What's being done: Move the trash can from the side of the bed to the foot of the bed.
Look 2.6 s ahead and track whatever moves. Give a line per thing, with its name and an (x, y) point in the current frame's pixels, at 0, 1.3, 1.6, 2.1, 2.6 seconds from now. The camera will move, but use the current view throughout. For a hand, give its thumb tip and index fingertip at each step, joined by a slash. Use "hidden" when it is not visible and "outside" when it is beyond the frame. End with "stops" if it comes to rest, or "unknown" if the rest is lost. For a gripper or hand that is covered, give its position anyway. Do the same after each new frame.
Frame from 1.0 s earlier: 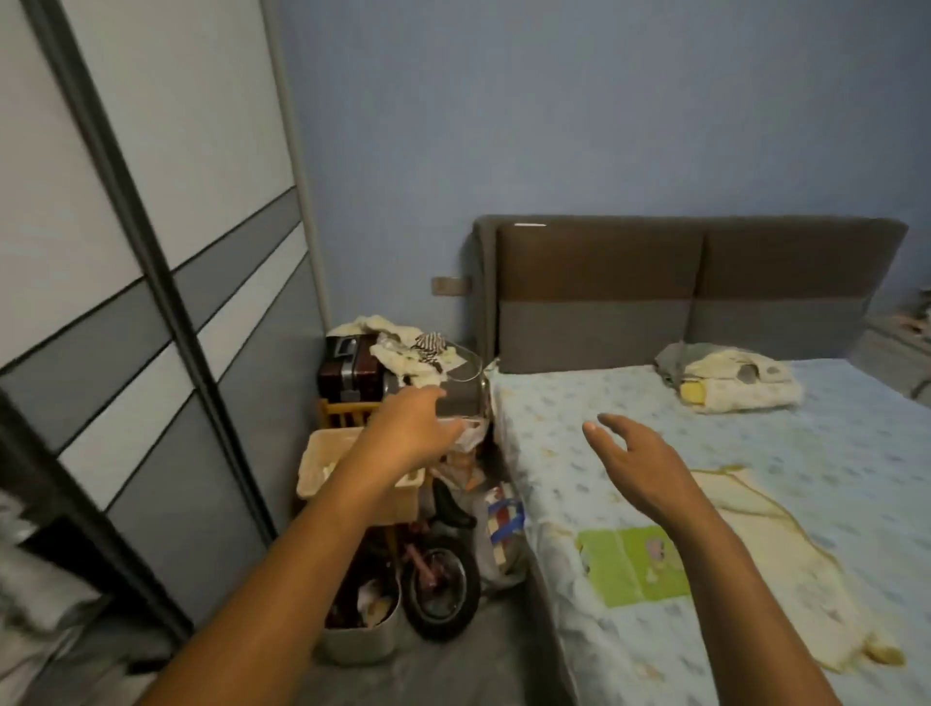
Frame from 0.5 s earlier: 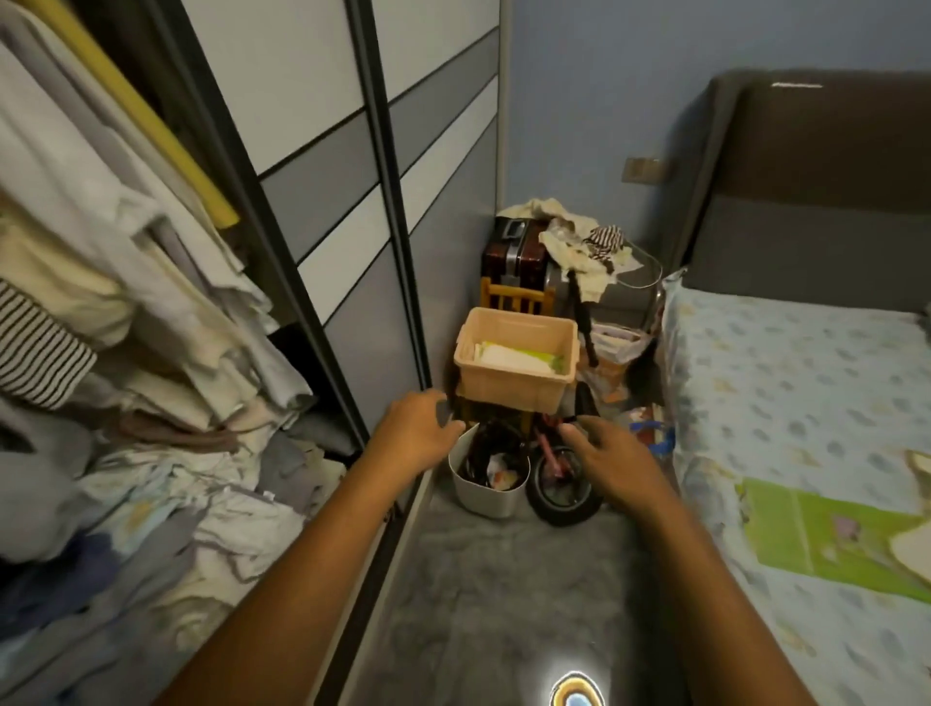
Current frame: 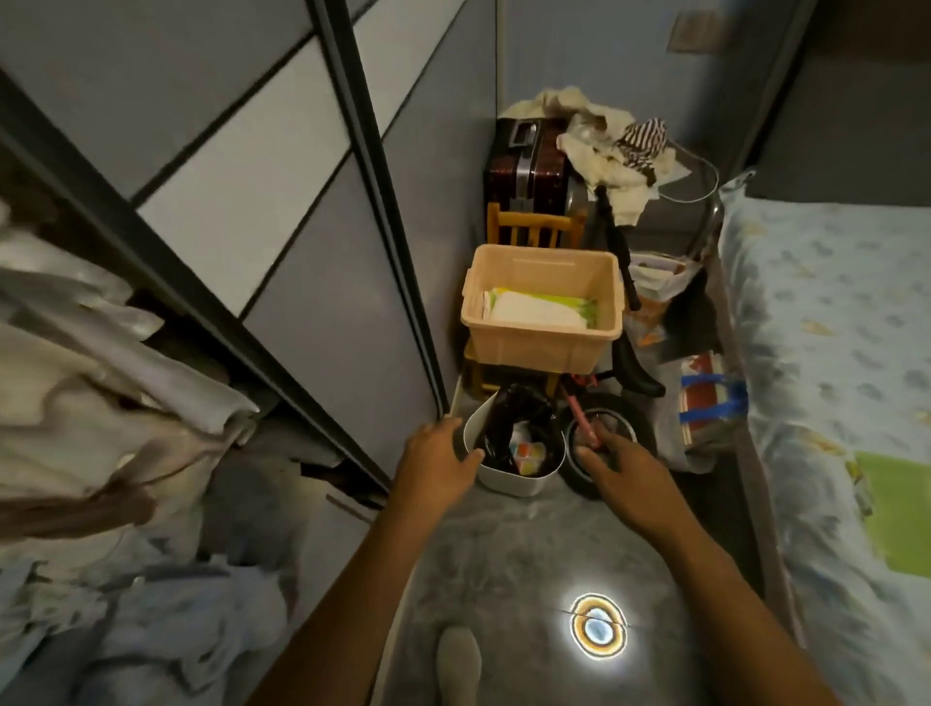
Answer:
white trash can with black liner: (516, 441) (516, 445) (528, 470) (645, 538) (695, 612)
left hand: (481, 449)/(458, 418) (481, 461)/(480, 425) (505, 477)/(495, 447) (614, 529)/(610, 492) (675, 601)/(674, 558)
right hand: (574, 444)/(582, 433) (537, 477)/(557, 443) (547, 499)/(571, 473) (658, 591)/(704, 565) (705, 671)/(756, 662)

